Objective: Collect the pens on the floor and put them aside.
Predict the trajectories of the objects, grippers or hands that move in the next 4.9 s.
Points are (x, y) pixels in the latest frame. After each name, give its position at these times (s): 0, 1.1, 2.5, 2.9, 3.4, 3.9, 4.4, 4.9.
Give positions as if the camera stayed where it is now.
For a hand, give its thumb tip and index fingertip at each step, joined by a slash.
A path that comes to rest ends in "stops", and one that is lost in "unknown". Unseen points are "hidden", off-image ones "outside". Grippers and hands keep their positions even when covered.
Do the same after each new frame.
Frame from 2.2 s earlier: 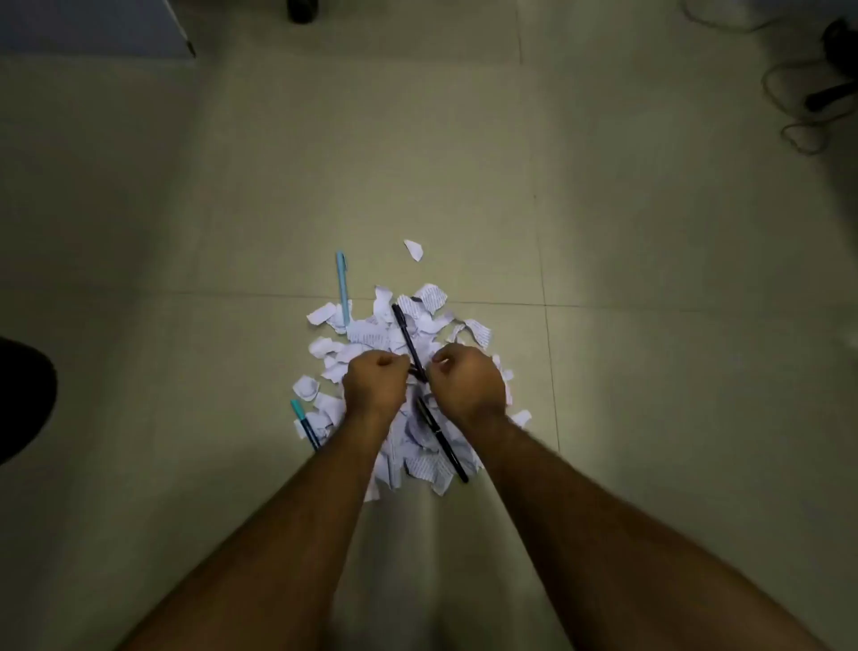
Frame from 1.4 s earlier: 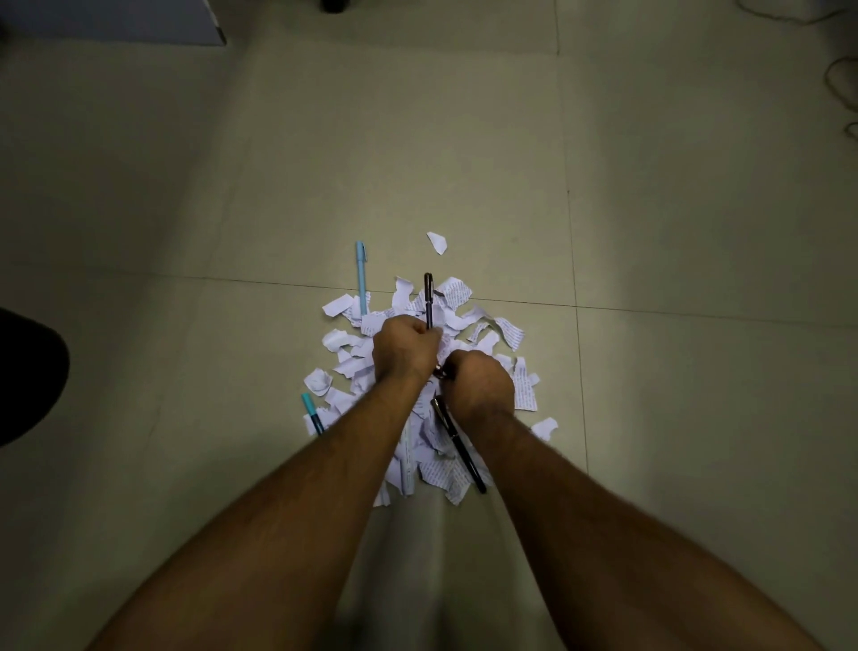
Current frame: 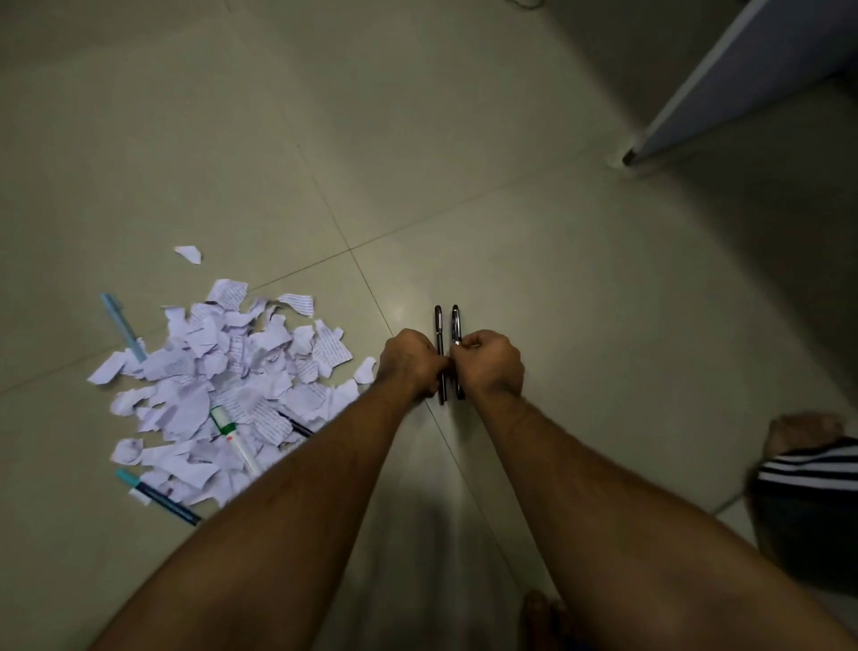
black capped pen: (300, 428) (294, 422) (426, 376) (493, 360) (484, 356) stops
white marker with green cap: (237, 443) (239, 443) (398, 363) (479, 352) stops
dark pen with teal cap: (158, 497) (158, 497) (158, 497) (158, 497) (158, 497) (158, 497) (164, 487) (132, 368)
left hand: (451, 364)/(440, 373) (234, 458)/(232, 467) (396, 368)/(392, 369) (480, 361)/(470, 357) (367, 370)/(370, 385) (157, 506)/(154, 508) (141, 481)/(126, 499) (125, 366)/(119, 379)
right hand: (458, 345)/(461, 340) (286, 436)/(290, 421) (416, 377)/(425, 366) (483, 367)/(490, 354) (424, 366)/(421, 353) (210, 446)/(215, 413) (226, 445)/(231, 388) (220, 447)/(230, 391)

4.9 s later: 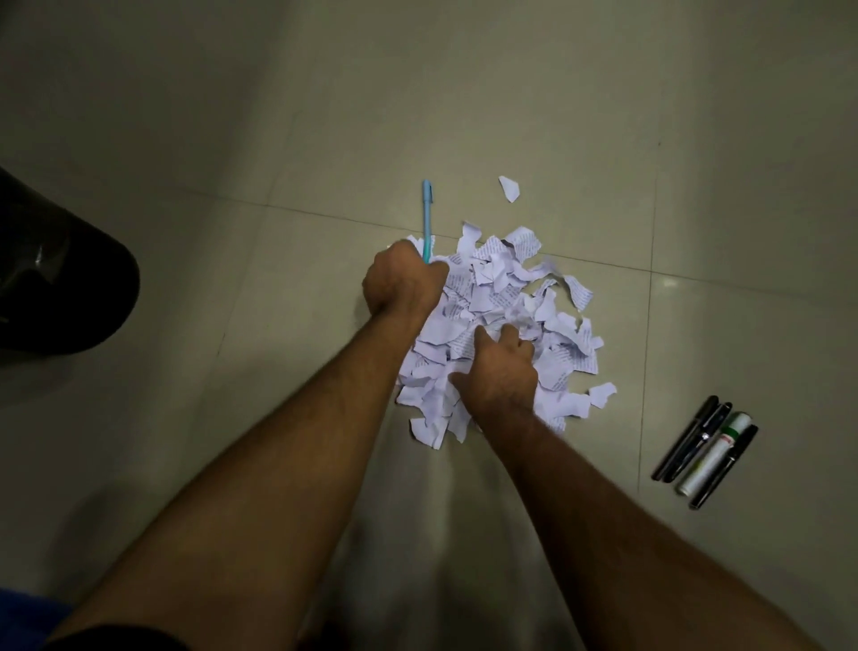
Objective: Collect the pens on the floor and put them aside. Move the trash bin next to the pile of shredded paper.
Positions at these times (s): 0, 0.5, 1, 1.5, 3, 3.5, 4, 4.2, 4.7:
dark pen with teal cap: (425, 260) (431, 225) (531, 288) (702, 493) hidden hidden hidden hidden hidden
light blue pen: (426, 215) (429, 204) (554, 250) (742, 505) hidden hidden hidden hidden hidden
black lined trash bin: (56, 268) (56, 268) (56, 268) (56, 268) (56, 268) outside (68, 226) (122, 230) (145, 238)
left hand: (438, 260)/(419, 266) (435, 233)/(420, 231) (540, 296)/(533, 298) (740, 495)/(717, 489) (105, 298)/(98, 297) outside (154, 296)/(127, 276) (197, 305)/(174, 285) (333, 342)/(331, 354)
right hand: (453, 372)/(483, 331) (454, 371)/(485, 328) (553, 340)/(556, 328) (742, 502)/(745, 504) (198, 291)/(193, 298) outside (174, 226)/(190, 211) (228, 236)/(241, 218) (340, 274)/(347, 282)

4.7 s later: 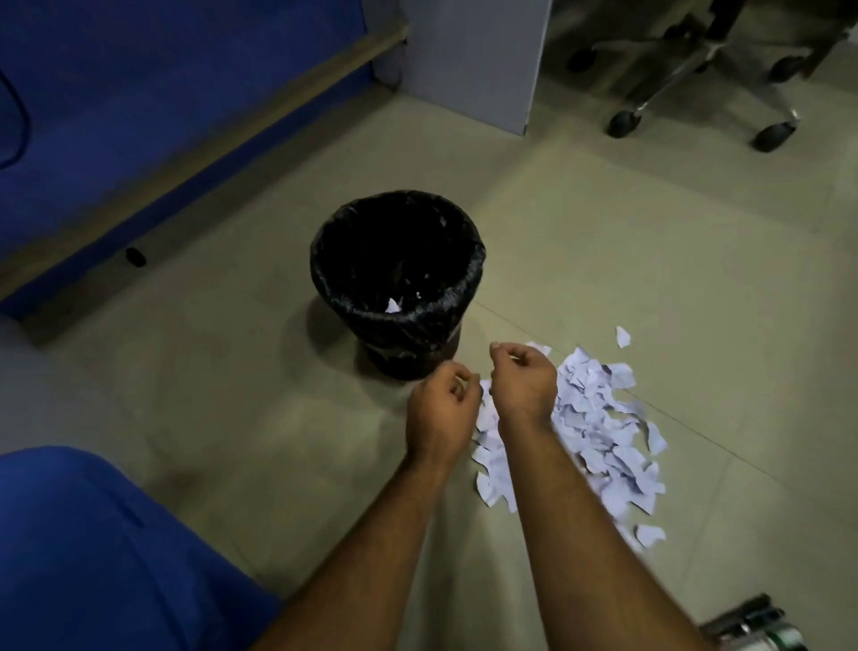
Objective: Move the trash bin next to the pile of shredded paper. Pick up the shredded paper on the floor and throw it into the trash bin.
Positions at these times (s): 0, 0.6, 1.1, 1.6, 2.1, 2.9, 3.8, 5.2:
handful of torn paper scraps: hidden (551, 454) (542, 458) (535, 361) (405, 232) (412, 299) hidden hidden
handful of torn paper scraps: hidden hidden hidden hidden hidden hidden (558, 434) (425, 243)
left hand: (473, 379)/(468, 386) (532, 466)/(539, 434) (524, 452)/(529, 461) (510, 363)/(516, 377) (390, 233)/(384, 255) (530, 375)/(544, 369) (544, 426)/(552, 409) (402, 235)/(404, 230)
right hand: (496, 341)/(495, 348) (549, 482)/(576, 452) (566, 471)/(557, 467) (568, 382)/(566, 383) (421, 256)/(416, 245) (568, 385)/(560, 370) (566, 454)/(565, 452) (424, 239)/(426, 254)

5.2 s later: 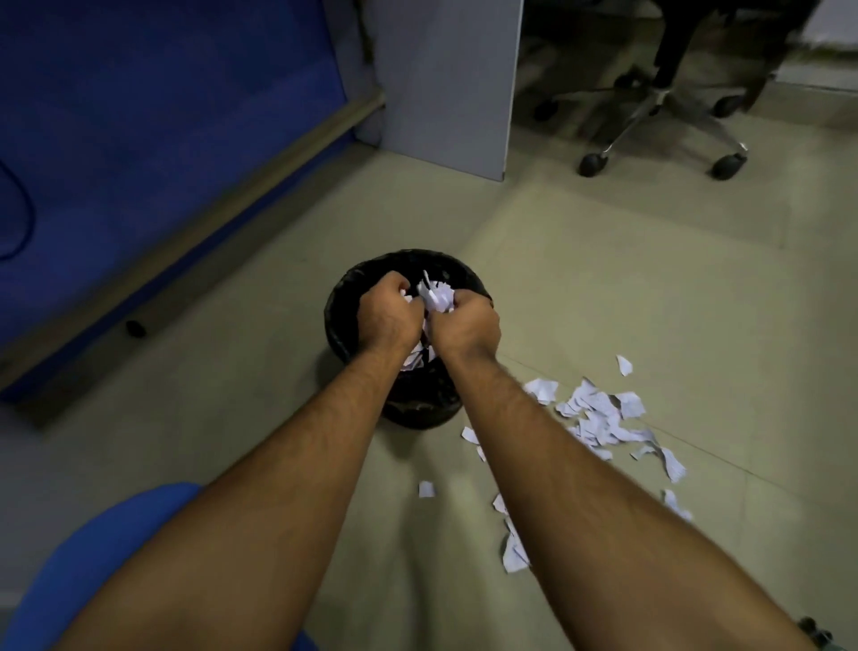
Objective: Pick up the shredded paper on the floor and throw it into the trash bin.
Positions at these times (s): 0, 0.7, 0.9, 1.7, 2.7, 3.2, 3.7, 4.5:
handful of torn paper scraps: (430, 298) (413, 348) (413, 348) hidden hidden hidden hidden hidden
handful of torn paper scraps: hidden (548, 530) (548, 530) (548, 530) (562, 513) (557, 509) (576, 418) (429, 333)
left hand: (413, 296)/(413, 290) (509, 350)/(519, 352) (528, 432)/(535, 427) (487, 514)/(476, 472) (542, 538)/(547, 480) (518, 497)/(523, 496) (547, 425)/(549, 443) (419, 314)/(406, 305)
right hand: (433, 298)/(436, 310) (538, 327)/(536, 322) (561, 415)/(558, 410) (553, 514)/(597, 497) (565, 513)/(567, 469) (576, 505)/(573, 503) (583, 426)/(583, 426) (441, 312)/(446, 285)

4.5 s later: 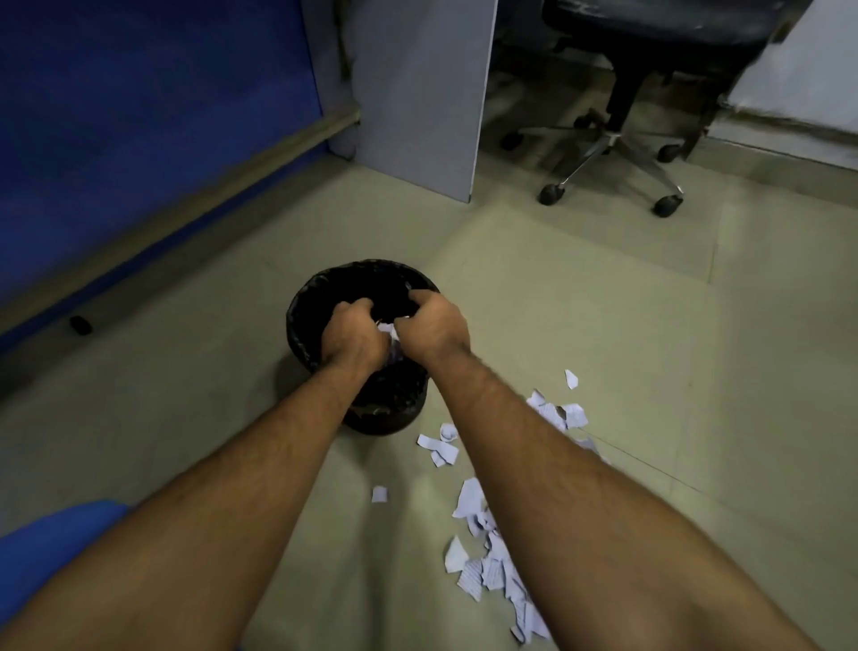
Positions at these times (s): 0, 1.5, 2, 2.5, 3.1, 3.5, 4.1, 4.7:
handful of torn paper scraps: hidden (478, 502) (507, 486) (533, 462) (505, 494) (516, 485) (464, 323) (385, 349)
left hand: (380, 320)/(369, 311) (453, 502)/(453, 469) (480, 474)/(485, 441) (530, 469)/(524, 452) (485, 497)/(491, 475) (482, 482)/(482, 485) (448, 328)/(453, 331) (370, 313)/(377, 304)
right hand: (401, 319)/(407, 294) (480, 526)/(495, 498) (515, 496)/(536, 469) (537, 468)/(535, 459) (518, 504)/(516, 483) (538, 496)/(530, 494) (466, 323)/(464, 352) (397, 298)/(410, 287)

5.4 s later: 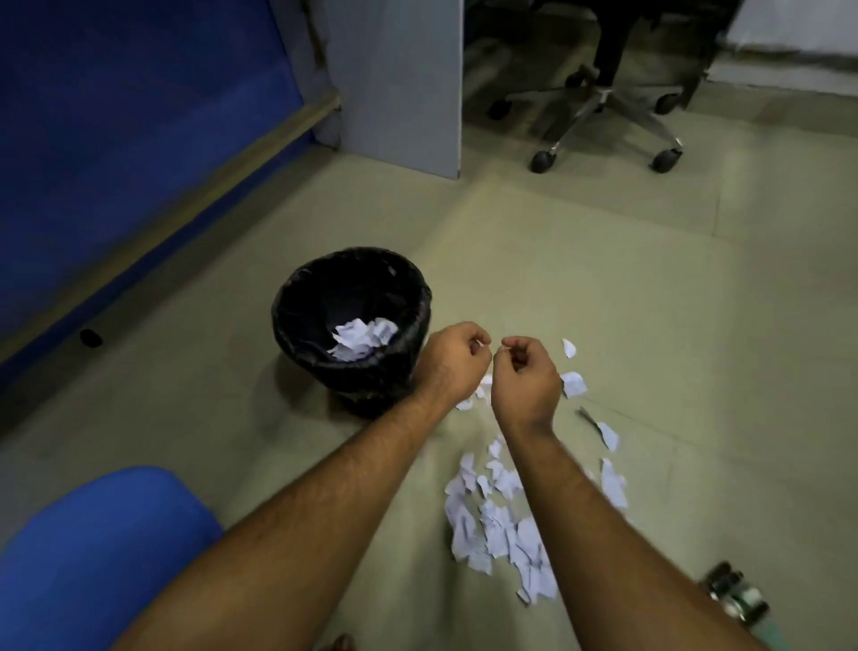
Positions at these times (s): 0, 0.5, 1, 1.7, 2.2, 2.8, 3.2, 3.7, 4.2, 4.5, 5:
handful of torn paper scraps: (496, 526) (529, 539) (543, 484) (519, 493) (528, 455) (456, 311) (352, 277) (352, 340) stops
left hand: (478, 349)/(487, 344) (520, 561)/(500, 483) (527, 500)/(521, 458) (506, 488)/(503, 476) (497, 442)/(509, 436) (420, 314)/(437, 303) (324, 294)/(335, 285) (332, 306)/(339, 291) (350, 293)/(368, 284) (361, 294)/(371, 284) (486, 406)/(501, 407)
right hand: (508, 352)/(505, 342) (523, 556)/(567, 518) (545, 510)/(549, 487) (527, 495)/(527, 486) (537, 455)/(545, 483) (458, 320)/(455, 338) (357, 271)/(361, 297) (354, 308)/(367, 292) (379, 307)/(393, 287) (397, 294)/(399, 277) (524, 396)/(531, 390)

